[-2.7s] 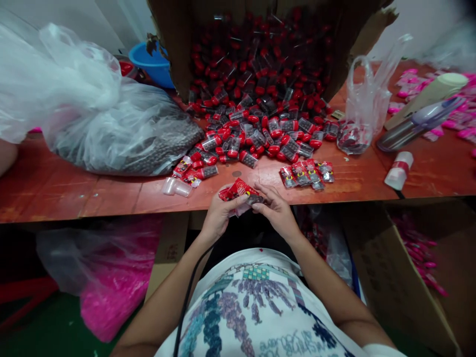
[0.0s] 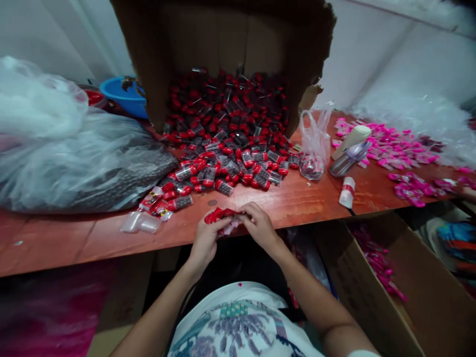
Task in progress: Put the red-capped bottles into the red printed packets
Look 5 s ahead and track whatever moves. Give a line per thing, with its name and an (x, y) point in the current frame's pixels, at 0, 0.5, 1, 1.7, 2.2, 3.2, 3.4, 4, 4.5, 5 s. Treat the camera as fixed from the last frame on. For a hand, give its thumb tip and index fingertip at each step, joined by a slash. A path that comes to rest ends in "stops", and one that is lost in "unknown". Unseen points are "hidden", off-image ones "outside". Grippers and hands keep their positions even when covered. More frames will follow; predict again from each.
stack of red printed packets: (222, 218) (219, 218) (217, 218) (215, 219) (205, 223) (207, 213) (211, 213) (213, 220) stops
red-capped bottle: (261, 182) (261, 182) (262, 182) (255, 203) (241, 219) (237, 216) (238, 218) (239, 226) stops
left hand: (234, 218)/(229, 212) (226, 217)/(223, 212) (221, 211)/(218, 208) (216, 211)/(215, 208) (215, 218)/(211, 216) (218, 211)/(209, 208) (221, 211)/(213, 207) (215, 212)/(214, 209) (226, 221)/(220, 216) (225, 221)/(219, 215)
right hand: (241, 216)/(237, 213) (239, 209)/(233, 204) (258, 188)/(257, 183) (251, 209)/(256, 188) (241, 222)/(252, 211) (238, 219)/(241, 211) (237, 220)/(240, 212) (235, 227)/(234, 215) (236, 227)/(238, 218) (236, 226)/(238, 217)

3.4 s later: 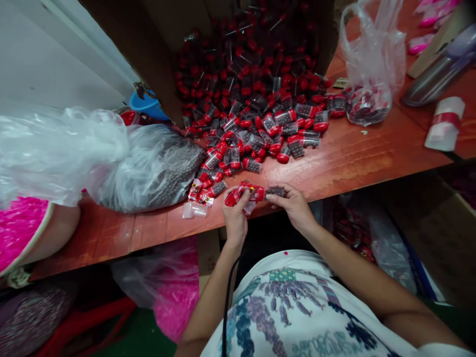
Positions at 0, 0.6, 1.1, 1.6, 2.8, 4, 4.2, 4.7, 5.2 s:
stack of red printed packets: (239, 195) (244, 201) (243, 202) (244, 204) (250, 211) (245, 200) (243, 199) (247, 198) (257, 206)
red-capped bottle: (271, 193) (272, 201) (270, 202) (269, 201) (271, 198) (269, 202) (265, 202) (266, 199) (271, 200)
left hand: (248, 192)/(241, 189) (244, 193)/(242, 191) (255, 202)/(249, 196) (254, 202)/(249, 196) (254, 197)/(253, 196) (261, 206)/(253, 198) (259, 204)/(253, 196) (260, 202)/(257, 198) (268, 207)/(267, 201)
right hand: (268, 198)/(270, 188) (268, 206)/(265, 193) (268, 206)/(269, 196) (268, 205)/(269, 194) (269, 201)/(270, 188) (266, 208)/(265, 194) (265, 208)/(261, 191) (268, 210)/(263, 193) (274, 207)/(271, 192)

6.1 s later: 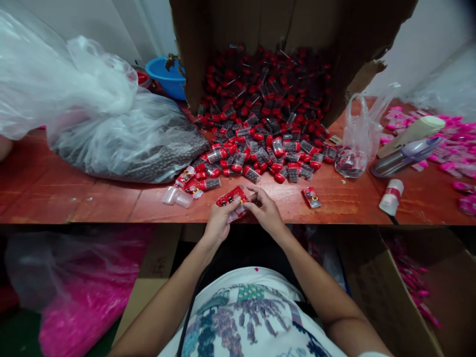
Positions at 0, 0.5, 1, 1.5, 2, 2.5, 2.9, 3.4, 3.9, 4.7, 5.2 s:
stack of red printed packets: (233, 200) (227, 202) (230, 203) (229, 203) (231, 197) (236, 198) (237, 198) (243, 199) (251, 207) (250, 205) (247, 206)
red-capped bottle: (251, 175) (250, 176) (251, 199) (250, 204) (252, 205) (256, 207) (258, 207) (262, 209) (267, 211) (298, 194) (299, 198)
left hand: (242, 201)/(240, 197) (232, 193)/(229, 192) (233, 192)/(232, 191) (238, 193)/(236, 192) (247, 200)/(241, 193) (252, 201)/(245, 196) (254, 204)/(245, 196) (258, 210)/(250, 200) (265, 214)/(260, 207) (261, 206)/(258, 202) (256, 203)/(252, 199)
right hand: (248, 203)/(247, 188) (248, 184)/(246, 174) (253, 206)/(250, 195) (252, 211)/(248, 200) (256, 212)/(250, 200) (262, 213)/(258, 203) (261, 215)/(260, 203) (263, 214)/(263, 206) (266, 215)/(265, 205) (290, 201)/(290, 194) (272, 195)/(266, 188)

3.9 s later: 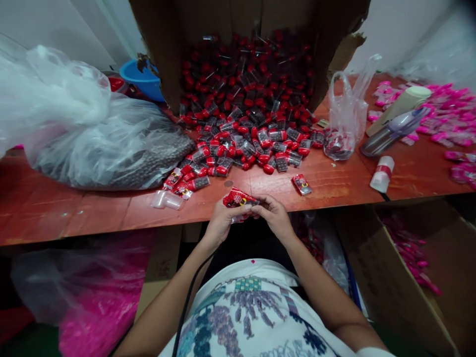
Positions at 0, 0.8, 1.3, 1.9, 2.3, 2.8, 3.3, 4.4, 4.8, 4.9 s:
stack of red printed packets: (237, 201) (237, 200) (234, 201) (226, 199) stops
red-capped bottle: (253, 203) (284, 183) (286, 187) stops
red-capped bottle: (281, 162) (281, 162) (281, 162) (262, 179) (249, 196) (249, 199) (249, 200) (250, 204) stops
left hand: (251, 207)/(247, 200) (248, 199)/(245, 196) (242, 197)/(239, 193) (226, 191)/(227, 187) (231, 190)/(228, 188) (230, 191)/(226, 187) (237, 196)/(228, 187) (239, 199)/(230, 187) stops
right hand: (253, 207)/(252, 197) (277, 191)/(278, 183) (258, 186)/(252, 181) (259, 185)/(259, 169) (247, 202)/(244, 185) (245, 206)/(247, 191) (248, 207)/(245, 194) (249, 209)/(247, 198) stops

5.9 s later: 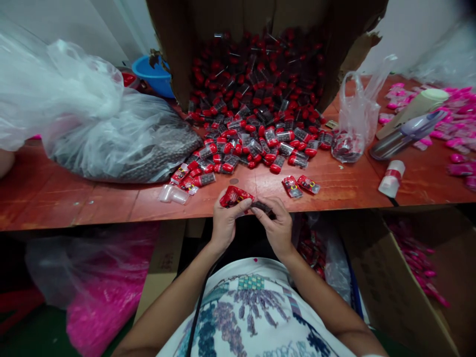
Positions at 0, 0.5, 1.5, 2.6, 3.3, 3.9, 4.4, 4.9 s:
stack of red printed packets: (235, 197) (237, 200) (235, 196) (242, 195) (243, 198) (251, 200) (237, 196) (223, 198)
red-capped bottle: (257, 204) (255, 206) (258, 205) (262, 204) (261, 201) (303, 191) stops
red-capped bottle: (277, 164) (277, 164) (277, 164) (277, 164) (277, 164) (277, 164) (277, 164) (256, 179)
left hand: (250, 201)/(242, 195) (240, 194)/(239, 194) (248, 198)/(240, 193) (255, 203)/(250, 198) (257, 203)/(252, 198) (260, 197)/(259, 191) (247, 194)/(244, 190) (223, 188)/(221, 188)
right hand: (257, 210)/(257, 200) (258, 211)/(254, 197) (259, 211)/(256, 198) (258, 209)/(259, 196) (257, 208)/(256, 192) (294, 193)/(297, 182) (258, 194)/(245, 184) (255, 181)/(250, 178)

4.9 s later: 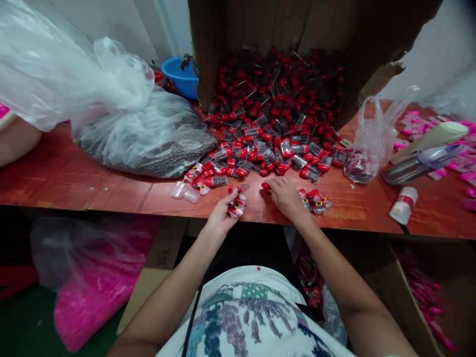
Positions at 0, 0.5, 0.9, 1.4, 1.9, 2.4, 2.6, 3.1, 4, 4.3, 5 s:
stack of red printed packets: (236, 201) (239, 203) (238, 203) (239, 201) (238, 199) (240, 199) (243, 199) (243, 198) (242, 196) (244, 195) (247, 194)
red-capped bottle: (269, 187) (260, 202) (259, 206) (264, 204) (262, 205) (262, 207) (266, 207) (266, 209) (268, 209) stops
left hand: (237, 192)/(235, 191) (243, 192)/(243, 191) (241, 191)/(240, 192) (250, 196)/(247, 194) (252, 196)/(248, 193) (254, 199)/(249, 196) (257, 202)/(252, 198) (259, 207)/(253, 200) (259, 204)/(251, 193) (260, 204)/(253, 200) (261, 206)/(253, 198)
right hand: (269, 189)/(263, 185) (259, 204)/(256, 190) (257, 208)/(253, 194) (262, 206)/(260, 191) (262, 206)/(261, 195) (262, 210)/(261, 201) (262, 210)/(265, 202) (263, 214)/(261, 200) (263, 216)/(263, 203) (263, 215)/(262, 202) (264, 216)/(267, 205)

